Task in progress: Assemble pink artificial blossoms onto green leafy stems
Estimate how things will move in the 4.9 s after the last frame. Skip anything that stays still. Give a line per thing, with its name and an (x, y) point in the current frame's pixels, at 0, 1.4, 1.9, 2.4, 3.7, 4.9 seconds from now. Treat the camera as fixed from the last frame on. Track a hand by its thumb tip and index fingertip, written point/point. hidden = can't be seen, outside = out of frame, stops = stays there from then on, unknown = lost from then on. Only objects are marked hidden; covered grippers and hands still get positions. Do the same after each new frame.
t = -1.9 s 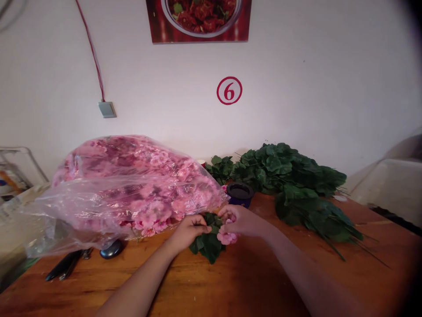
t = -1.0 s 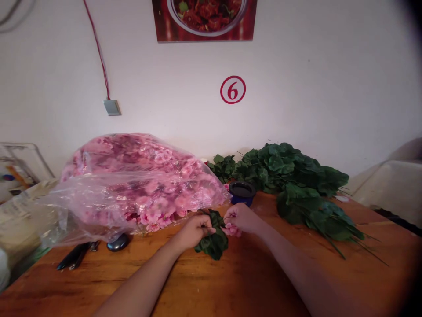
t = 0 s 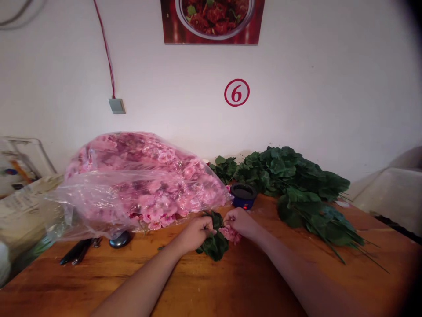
green leafy stem: (214, 240) (214, 241) (214, 241) (222, 242) (222, 246) (217, 258)
pink blossom cluster: (231, 233) (253, 250) stops
pink blossom cluster: hidden hidden (213, 211) (224, 202) (223, 209) (217, 228)
left hand: (214, 232)/(209, 233) (192, 203)/(194, 205) (209, 211)/(209, 212) (224, 232)/(221, 233) (216, 219)/(217, 231) (224, 241)/(234, 233)
right hand: (229, 227)/(228, 229) (229, 204)/(227, 205) (217, 214)/(214, 208) (236, 205)/(228, 199) (225, 203)/(221, 196) (214, 230)/(203, 218)

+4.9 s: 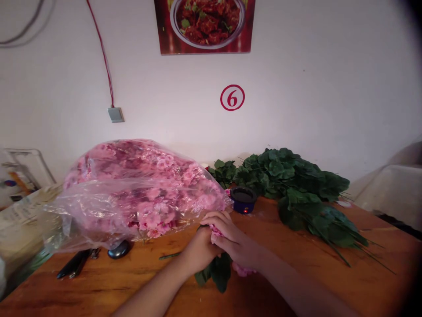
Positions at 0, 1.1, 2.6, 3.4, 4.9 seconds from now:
green leafy stem: (216, 266) (219, 264) (218, 262) (219, 263) (223, 256)
pink blossom cluster: (216, 234) (218, 231) (215, 232) (214, 237) (255, 192)
left hand: (224, 247)/(235, 239) (229, 243)/(222, 246) (228, 236)/(229, 232) (232, 246)/(235, 239) (225, 243)/(226, 239)
right hand: (214, 236)/(202, 224) (221, 237)/(215, 223) (218, 241)/(210, 230) (223, 235)/(209, 235) (260, 190)/(256, 192)

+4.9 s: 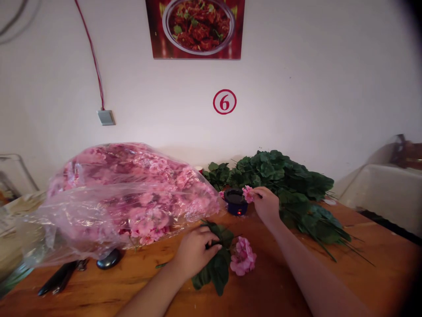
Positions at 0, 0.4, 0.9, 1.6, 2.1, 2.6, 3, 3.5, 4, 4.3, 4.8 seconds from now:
green leafy stem: (216, 260) (215, 261) (215, 259) (208, 255) (201, 252) stops
pink blossom cluster: (243, 256) (243, 256) (243, 256) (233, 252) (223, 242) stops
pink blossom cluster: (248, 194) (244, 195) (246, 193) (248, 193) (227, 204) (228, 205) stops
left hand: (220, 246)/(221, 243) (225, 255)/(221, 251) (222, 246)/(225, 246) (208, 240)/(212, 239) (198, 235)/(201, 234) stops
right hand: (253, 192)/(248, 194) (249, 194)/(244, 195) (252, 193)/(247, 194) (253, 191)/(250, 193) (231, 202)/(230, 201) (230, 204)/(229, 203) (232, 203)/(230, 202) (231, 203)/(230, 203) (231, 203)/(229, 202) (230, 203)/(229, 203) (227, 205)/(227, 205)

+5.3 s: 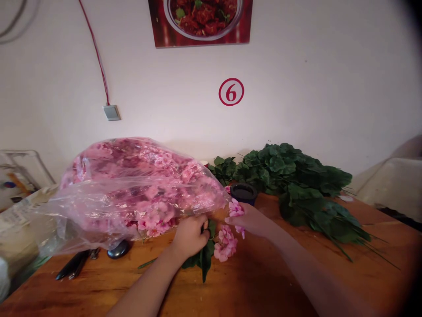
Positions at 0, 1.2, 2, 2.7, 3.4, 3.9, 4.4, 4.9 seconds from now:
pink blossom cluster: (225, 243) (225, 248) (225, 246) (228, 248) (232, 253) stops
pink blossom cluster: (237, 215) (234, 225) (237, 225) (240, 224) hidden hidden hidden (245, 231)
left hand: (203, 232)/(205, 231) (212, 235)/(212, 238) (214, 232)/(211, 237) (207, 230)/(211, 231) (210, 237)/(217, 230) (210, 237)/(215, 235) (212, 234)/(217, 235) (213, 231)/(215, 231)
right hand: (227, 220)/(228, 217) (227, 229)/(231, 230) unknown

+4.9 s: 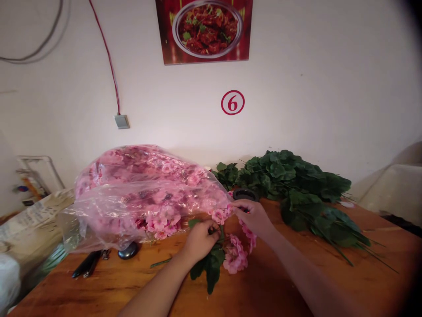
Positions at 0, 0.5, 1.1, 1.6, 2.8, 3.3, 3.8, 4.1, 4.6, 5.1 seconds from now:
pink blossom cluster: (235, 254) (235, 257) (236, 257) (237, 261) (238, 264) (237, 258) stops
pink blossom cluster: (249, 233) (252, 243) hidden hidden hidden (253, 238) stops
pink blossom cluster: (222, 214) (225, 224) (214, 225) (211, 225) (216, 229) (244, 199) (257, 193) (255, 193) (255, 193) (259, 192)
left hand: (218, 233)/(220, 234) (221, 236)/(220, 235) (216, 231)/(222, 232) (217, 230)/(223, 223) (218, 236)/(224, 234) (223, 231)/(220, 236) stops
right hand: (235, 209)/(230, 207) (234, 215)/(227, 215) (225, 220)/(220, 202) (218, 244)/(213, 208) (222, 229)/(212, 232) (247, 199)/(248, 201) (259, 193)/(256, 195) (260, 194)/(255, 197) (261, 194)/(255, 196) (263, 191)/(260, 194)

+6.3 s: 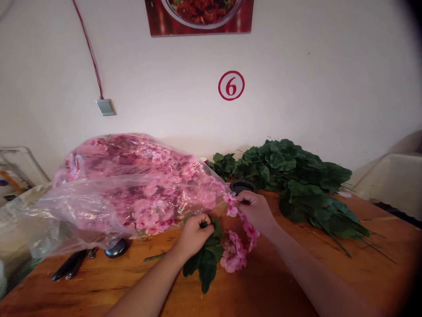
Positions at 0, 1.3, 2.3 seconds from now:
pink blossom cluster: (251, 232) (252, 241) (253, 247)
pink blossom cluster: (231, 203) (233, 213) (230, 220)
right hand: (233, 202)/(234, 205) (227, 223)/(227, 218) (228, 228)/(227, 229)

